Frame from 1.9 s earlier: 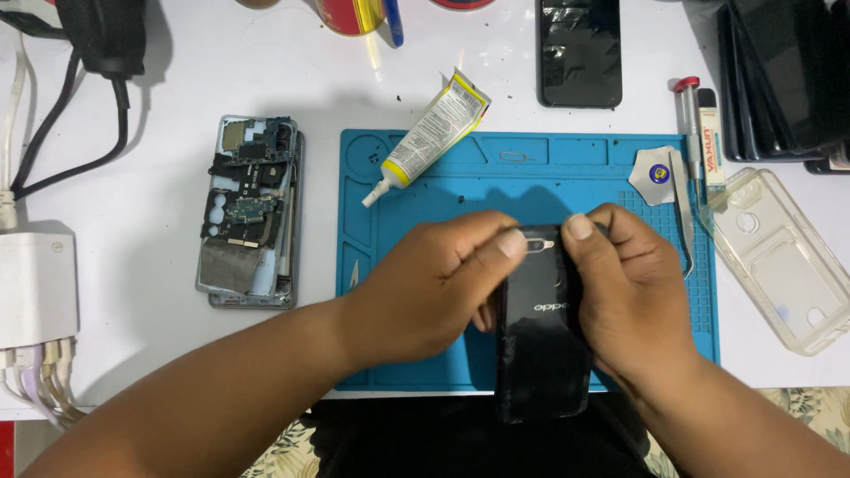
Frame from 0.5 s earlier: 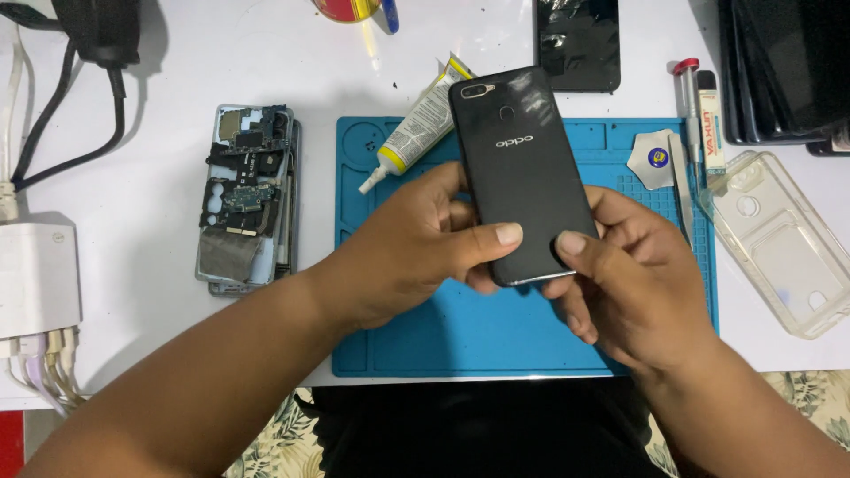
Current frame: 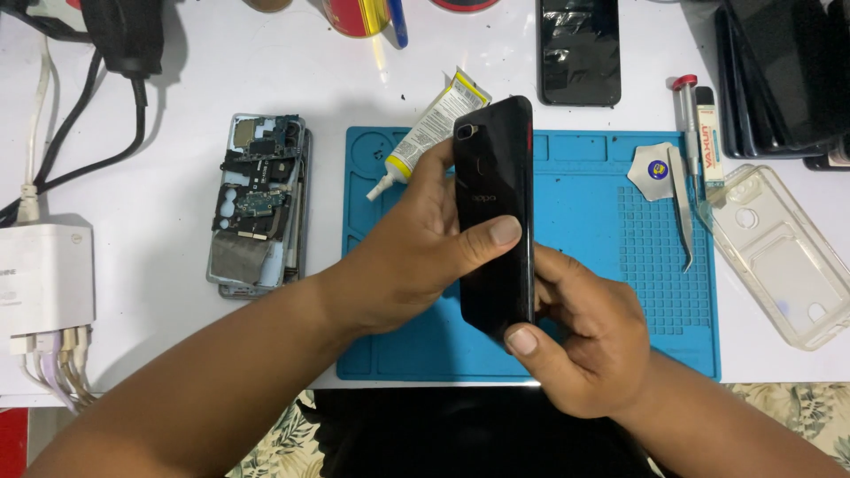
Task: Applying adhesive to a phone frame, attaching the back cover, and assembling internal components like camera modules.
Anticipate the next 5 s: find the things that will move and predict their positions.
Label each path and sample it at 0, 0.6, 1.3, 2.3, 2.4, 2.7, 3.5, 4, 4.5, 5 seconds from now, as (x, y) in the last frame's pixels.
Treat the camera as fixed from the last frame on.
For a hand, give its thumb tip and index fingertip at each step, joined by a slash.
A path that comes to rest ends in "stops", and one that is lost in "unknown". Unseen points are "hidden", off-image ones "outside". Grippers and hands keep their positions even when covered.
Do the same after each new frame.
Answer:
black Oppo phone: (495, 219) (449, 227) (493, 236) (500, 246) (503, 249) (522, 262) (527, 265) (521, 237) (509, 194) (502, 193)
clear phone case: (777, 256) (777, 256) (780, 255) (571, 216) (576, 216) (528, 260) (528, 266) (522, 238) (509, 195) (503, 193)
left hand: (509, 226)/(491, 147) (447, 190)/(517, 176) (515, 205)/(507, 185) (495, 194)/(471, 189) (500, 203)/(479, 173) (517, 220)/(506, 170) (490, 189)/(494, 202) (503, 206)/(485, 166) (483, 187)/(453, 126) (482, 186)/(448, 123)
right hand: (516, 327)/(505, 247) (617, 246)/(631, 193) (731, 296)/(834, 215) (518, 255)/(551, 175) (511, 255)/(540, 179) (529, 259)/(528, 192) (535, 245)/(509, 192) (553, 235)/(532, 194) (549, 263)/(539, 202) (529, 265)/(539, 206)

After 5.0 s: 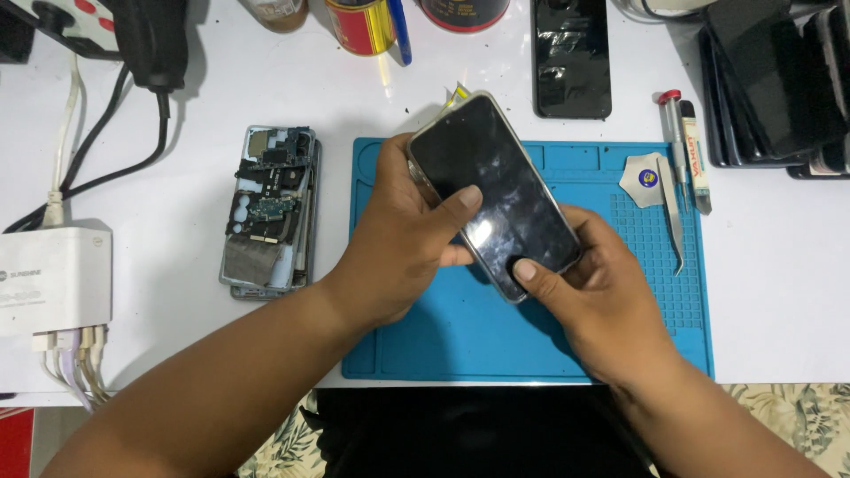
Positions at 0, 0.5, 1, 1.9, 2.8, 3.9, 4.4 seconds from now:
black Oppo phone: (494, 197) (497, 225) (494, 223) (754, 264) (774, 267) (795, 280) (795, 280)
clear phone case: (494, 197) (497, 225) (494, 223) (751, 263) (770, 267) (792, 280) (792, 280)
open phone frame with battery: (278, 222) (278, 222) (278, 222) (278, 222) (278, 222) (288, 215) (292, 207)
light blue back cover with black parts: (267, 211) (267, 211) (267, 211) (267, 211) (267, 211) (282, 200) (285, 197)
left hand: (474, 190)/(444, 133) (481, 200)/(466, 143) (480, 196)/(468, 147) (510, 237)/(511, 212) (510, 267)/(514, 248) (315, 229)/(224, 190) (327, 219)/(211, 161)
right hand: (521, 265)/(531, 211) (510, 270)/(535, 194) (474, 302)/(543, 194) (698, 299)/(804, 227) (776, 269)/(758, 278) (653, 302)/(661, 265) (540, 410)/(525, 291)

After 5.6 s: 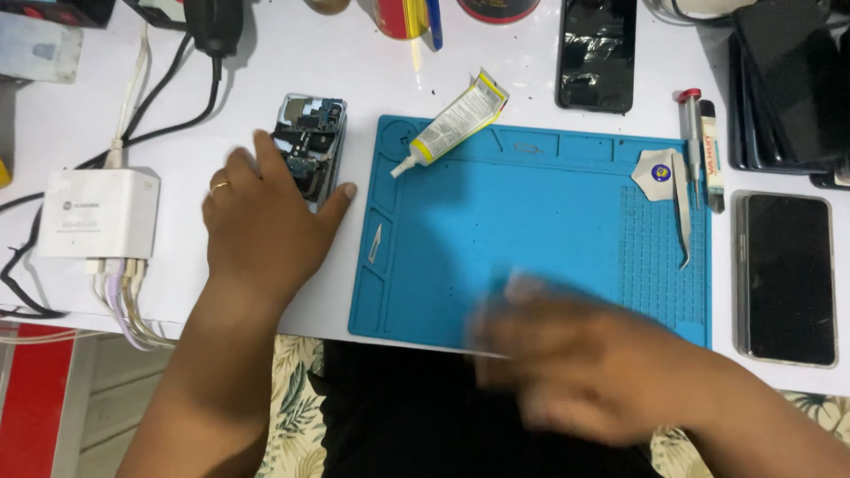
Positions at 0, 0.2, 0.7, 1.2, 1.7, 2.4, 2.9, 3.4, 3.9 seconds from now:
open phone frame with battery: (309, 170) (310, 164) (310, 165) (307, 160) (339, 154) (509, 231) (515, 230) (525, 241) (505, 256)
light blue back cover with black parts: (304, 163) (308, 156) (309, 155) (305, 150) (340, 144) (517, 221) (526, 223) (532, 235) (508, 247)
blue phone motherboard: (312, 116) (314, 112) (312, 114) (315, 107) (356, 96) (532, 182) (536, 184) (541, 184) (533, 186)
left hand: (349, 187)/(255, 133) (344, 178)/(258, 122) (344, 169)/(248, 110) (338, 167)/(237, 102) (376, 167)/(276, 79) (539, 242)/(490, 153) (557, 247)/(501, 159) (567, 279)/(499, 173) (499, 222)/(496, 167)
right hand: (536, 415)/(487, 385) (472, 447)/(427, 394) (522, 320)/(523, 229) outside/(504, 446) (577, 363)/(581, 271) (621, 395)/(594, 365) (627, 398)/(607, 376) (587, 382)/(574, 360) (599, 346)/(600, 319)

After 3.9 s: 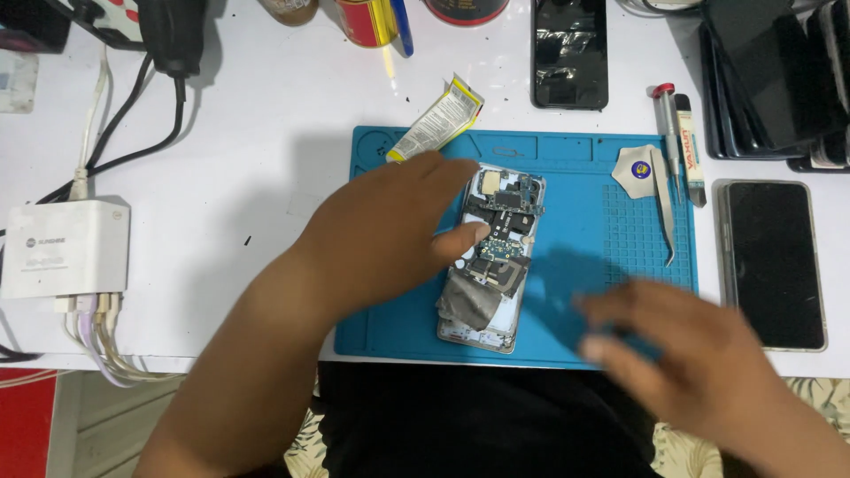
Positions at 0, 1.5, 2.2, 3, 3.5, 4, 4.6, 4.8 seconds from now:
light blue back cover with black parts: (490, 258) (490, 258) (487, 249) (561, 236) (525, 214) stops
blue phone motherboard: (510, 193) (460, 93) (440, 83) (441, 98) (453, 112) (455, 107) (440, 94) (435, 96)
left hand: (478, 232)/(472, 175) (459, 94)/(450, 119) (432, 86)/(437, 94) (435, 102)/(438, 120) (449, 116)/(454, 132) (452, 108)/(453, 131) (432, 96)/(444, 102) (428, 92)/(439, 102)
right hand: (586, 354)/(587, 325) (505, 246)/(554, 158) (450, 241)/(501, 184) (548, 248)/(582, 209) (451, 366)/(481, 296) (487, 331)/(505, 262) (495, 220)/(463, 186) (485, 213)/(465, 187)

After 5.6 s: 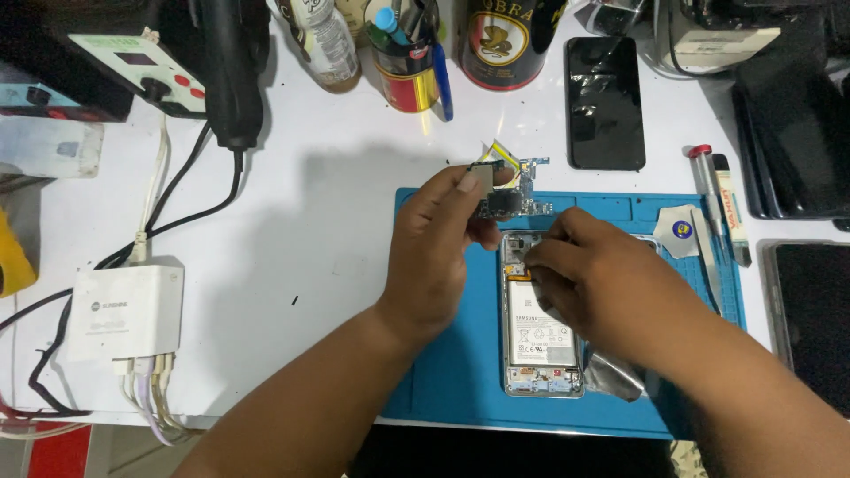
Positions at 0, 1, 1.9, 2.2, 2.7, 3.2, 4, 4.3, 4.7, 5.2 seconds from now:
blue phone motherboard: (507, 190) (508, 191) (510, 194) (511, 194) (515, 202) (523, 227) (529, 236) stops
larger silver camera module: hidden (529, 263) (577, 252) (600, 286) (592, 264) (576, 231) (569, 234) stops
left hand: (473, 180)/(511, 174) (473, 177)/(509, 174) (491, 186)/(511, 185) (490, 186)/(513, 187) (533, 218)/(523, 195) (552, 247)/(542, 228) (559, 250)/(545, 238) (555, 248)/(541, 241) stops
right hand: (539, 284)/(526, 267) (551, 282)/(545, 270) (578, 267)/(601, 255) (608, 316)/(620, 303) (599, 285)/(615, 277) (580, 231)/(593, 218) (575, 236)/(584, 221) stops

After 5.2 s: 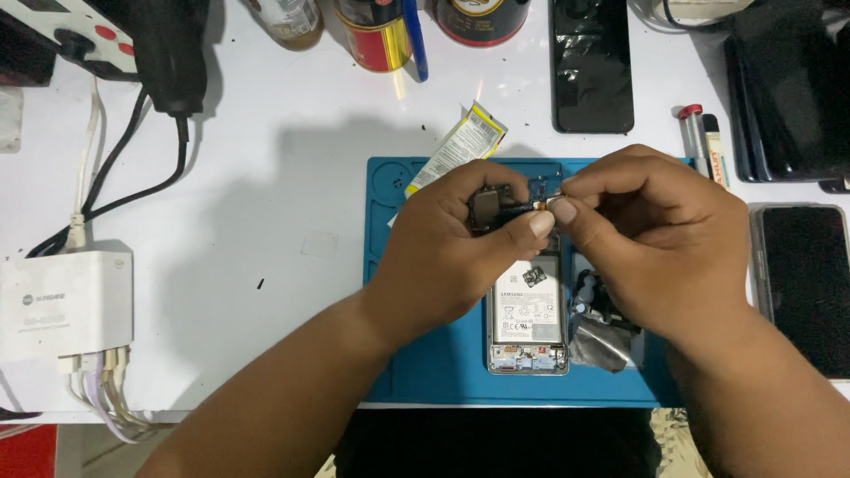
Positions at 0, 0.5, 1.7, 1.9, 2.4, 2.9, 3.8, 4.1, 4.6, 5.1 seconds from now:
blue phone motherboard: (507, 203) (487, 183) (484, 177) (484, 176) (485, 176) (497, 185) (493, 187) (512, 203) (516, 215) (522, 221)
larger silver camera module: (552, 202) (525, 185) (519, 175) (518, 175) (517, 174) (521, 175) (519, 176) (539, 199) (548, 221) hidden
smaller silver camera module: (528, 222) (528, 222) (528, 222) (528, 222) (528, 222) hidden hidden (573, 192) (562, 214) (559, 215)
left hand: (546, 220)/(527, 214) (514, 191)/(498, 191) (506, 180)/(497, 181) (506, 179)/(496, 180) (506, 178)/(495, 179) (490, 168)/(505, 171) (487, 169)/(501, 177) (507, 189)/(519, 186) (526, 214)/(533, 205) (548, 227)/(540, 224)
right hand: (559, 205)/(569, 194) (583, 183)/(585, 178) (560, 250)/(539, 217) (555, 242)/(546, 228) (542, 242)/(536, 228) (540, 245)/(531, 231) (564, 211)/(565, 197) (577, 205)/(583, 189) (563, 219)/(578, 190) (561, 221)/(589, 182)

